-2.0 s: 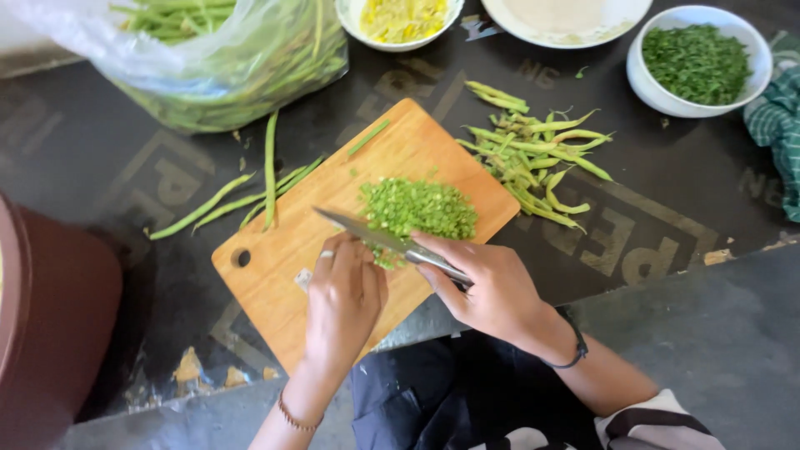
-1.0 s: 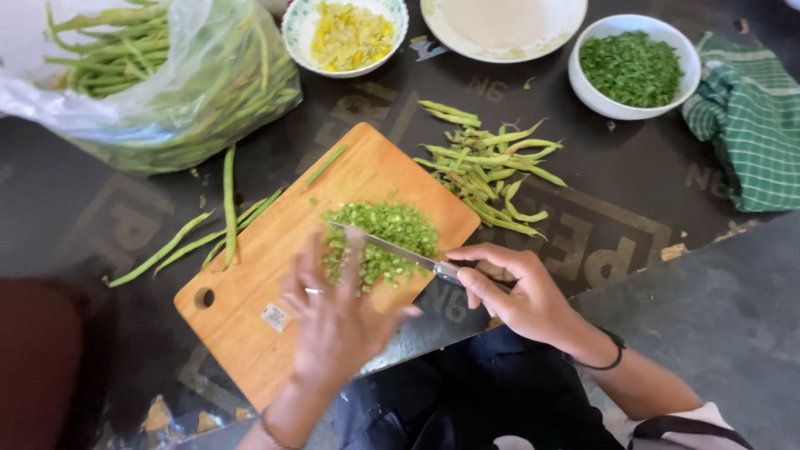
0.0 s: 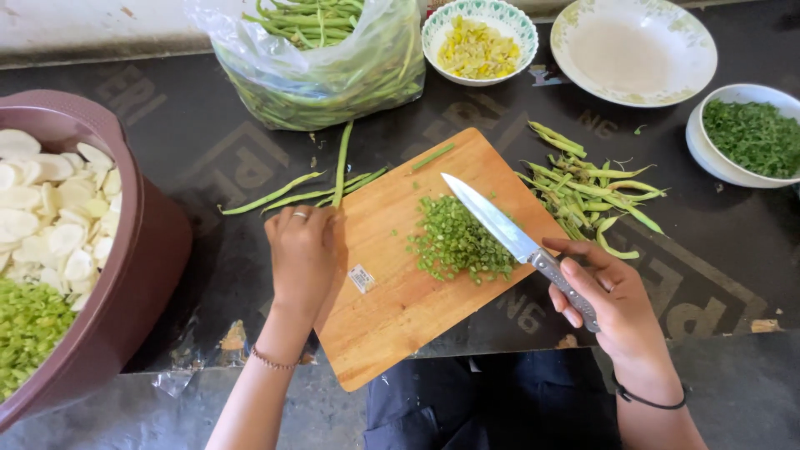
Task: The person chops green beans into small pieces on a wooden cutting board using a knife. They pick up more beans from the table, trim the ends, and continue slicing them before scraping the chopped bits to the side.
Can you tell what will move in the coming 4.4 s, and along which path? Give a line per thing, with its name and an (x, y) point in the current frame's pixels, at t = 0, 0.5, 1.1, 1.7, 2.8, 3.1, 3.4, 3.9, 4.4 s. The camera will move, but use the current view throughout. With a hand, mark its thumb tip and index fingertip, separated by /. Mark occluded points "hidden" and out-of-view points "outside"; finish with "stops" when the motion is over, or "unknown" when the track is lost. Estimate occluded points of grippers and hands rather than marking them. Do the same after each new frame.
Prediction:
kitchen knife: (522, 247) (532, 242) (498, 260) (476, 277) (392, 294) (390, 293) (372, 285) (347, 272) (404, 294)
long green bean: (341, 165) (316, 229) (346, 279) (338, 270) (341, 333) (345, 332) (344, 328) (343, 325) (354, 344)
left hand: (333, 223)/(333, 213) (251, 285)/(255, 293) (353, 342)/(334, 318) (338, 310)/(327, 295) (353, 310)/(349, 293) (354, 304)/(351, 292) (354, 302)/(351, 291) (349, 299)/(343, 289) (350, 300)/(327, 280)
right hand: (567, 265)/(545, 247) (575, 262)/(555, 248) (540, 275)/(523, 267) (513, 308)/(503, 289) (427, 325)/(420, 305) (418, 319)/(420, 312) (404, 316)/(398, 304) (380, 309)/(361, 277) (425, 330)/(427, 295)

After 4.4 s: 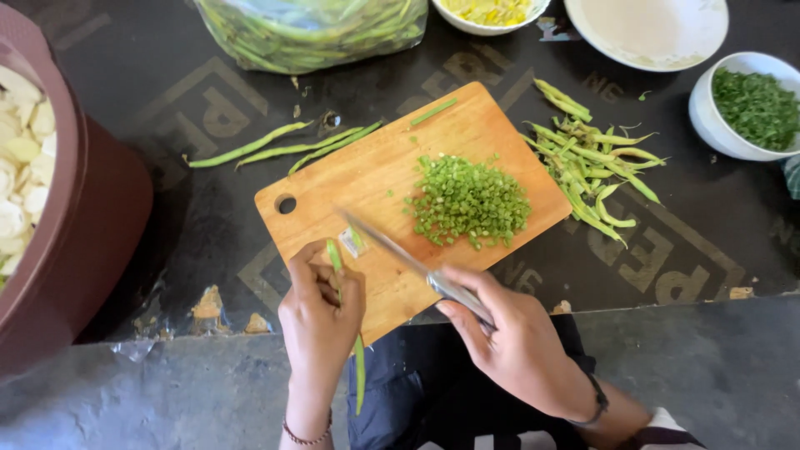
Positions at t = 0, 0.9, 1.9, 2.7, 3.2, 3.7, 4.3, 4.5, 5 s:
kitchen knife: (419, 269) (483, 138) (537, 201) (399, 256) (399, 267) (377, 262) (357, 250) (374, 268) (423, 298)
long green bean: (351, 320) (353, 315) (393, 289) (314, 316) (310, 320) (308, 315) (310, 315) stops
left hand: (348, 272)/(323, 250) (325, 278)/(300, 244) (332, 302)/(286, 301) (351, 290)/(339, 258) (351, 281)/(350, 258) (352, 278)/(349, 262) (351, 277)/(349, 265) (351, 276)/(347, 264) (351, 272)/(343, 275)
right hand: (441, 309)/(444, 271) (519, 211)/(521, 187) (511, 265)/(523, 266) (427, 295)/(430, 289) (438, 306)/(427, 275) (416, 308)/(401, 276) (381, 297)/(367, 258) (414, 316)/(387, 277) (471, 350)/(455, 314)

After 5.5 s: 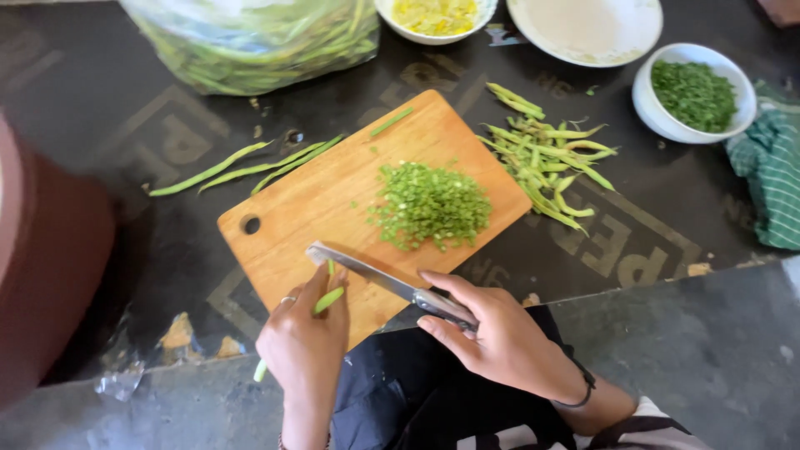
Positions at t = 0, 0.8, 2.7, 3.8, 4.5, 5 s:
kitchen knife: (400, 288) (486, 263) (433, 263) (395, 321) (393, 320) (365, 311)
long green bean: (300, 325) (437, 358) (413, 330) (327, 337) (307, 352) (304, 352)
left hand: (336, 280)/(323, 267) (479, 317)/(478, 301) unknown
right hand: (425, 326)/(424, 275) (505, 300)/(503, 299) (406, 339)/(413, 334) (425, 353)/(420, 325) (425, 357)/(416, 327) (403, 346)/(390, 320)

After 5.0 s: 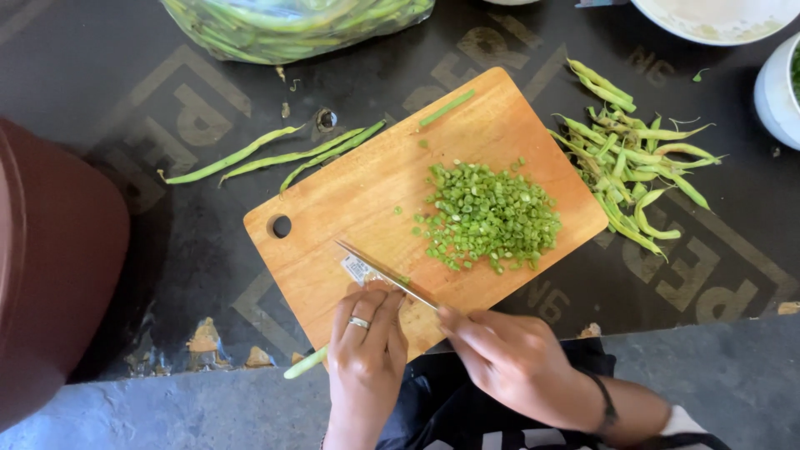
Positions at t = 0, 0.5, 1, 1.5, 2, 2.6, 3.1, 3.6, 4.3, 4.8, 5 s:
kitchen knife: (412, 294) (452, 314) (439, 307) (401, 283) (439, 295) (414, 292) (437, 302) (434, 311) (425, 310) stops
left hand: (389, 314)/(395, 289) (393, 303)/(392, 287) (393, 307)/(394, 293) (389, 309)/(396, 293) (396, 307)/(394, 295) (394, 307)/(395, 299) (393, 308)/(390, 303) (393, 307)/(393, 300) (390, 307)/(385, 302) stops
right hand: (453, 336)/(442, 311) (489, 352)/(481, 330) (473, 341)/(466, 316) (439, 326)/(431, 301) (473, 335)/(462, 312) (452, 336)/(447, 317) (471, 343)/(460, 317) (462, 349)/(452, 321) stops

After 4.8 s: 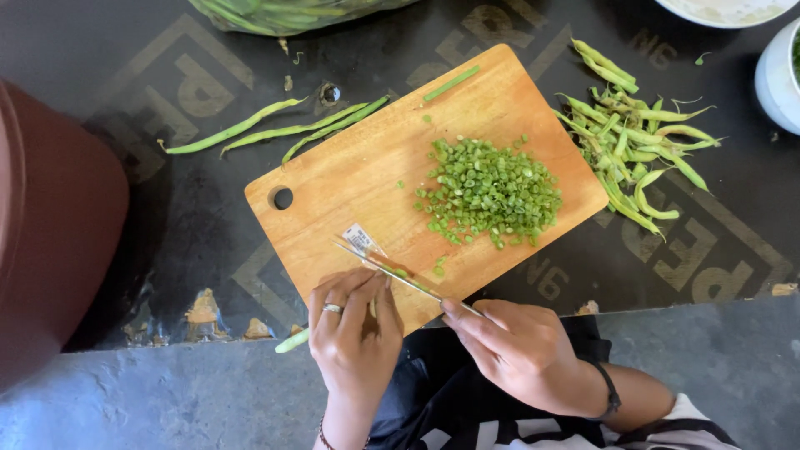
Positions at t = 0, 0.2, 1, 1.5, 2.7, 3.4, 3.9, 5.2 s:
kitchen knife: (419, 288) (416, 287) (414, 292) (406, 285) (445, 271) (421, 266) (441, 279) (430, 276)
long green bean: (329, 319) (327, 319) (328, 321) (329, 319) (363, 305) (356, 306) (355, 307) (350, 308)
left hand: (381, 282)/(378, 278) (379, 282)/(378, 278) (372, 284)/(376, 281) (377, 285)/(379, 282) (397, 274)/(408, 265) (401, 274)/(401, 266) (403, 270)/(400, 263) (399, 275)/(398, 270)
right hand: (456, 326)/(447, 295) (454, 327)/(442, 295) (451, 335)/(438, 304) (446, 328)/(429, 298) (473, 308)/(471, 291) (462, 316)/(442, 280) (473, 316)/(467, 285) (461, 315)/(454, 288)

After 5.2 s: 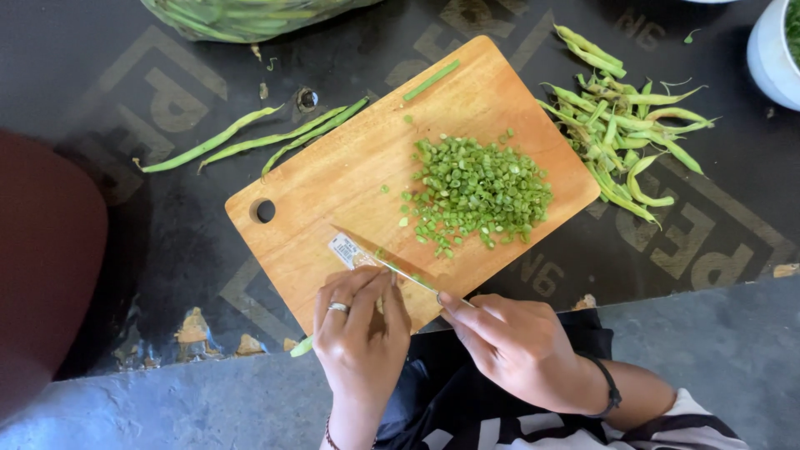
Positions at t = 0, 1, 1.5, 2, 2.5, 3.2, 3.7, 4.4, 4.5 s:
kitchen knife: (419, 281) (424, 282) (418, 279) (401, 277) (483, 230) (462, 240) (431, 232) (438, 240) (451, 236)
long green bean: (338, 319) (340, 322) (342, 314) (338, 320) (355, 313) (395, 278) (387, 278) (393, 289) (391, 289)
left hand: (387, 282)/(384, 278) (385, 283)/(382, 281) (383, 285)/(385, 280) (383, 285)/(383, 283) (389, 278)/(391, 258) (439, 244)/(427, 258) (427, 243)/(417, 256) (435, 249)/(421, 260) (442, 256)/(418, 257)
right hand: (453, 319)/(442, 293) (457, 316)/(449, 292) (446, 319)/(439, 296) (450, 322)/(427, 290) (502, 268)/(513, 235) (512, 291)/(477, 258) (485, 277)/(446, 231) (493, 275)/(456, 218) (490, 266)/(470, 206)

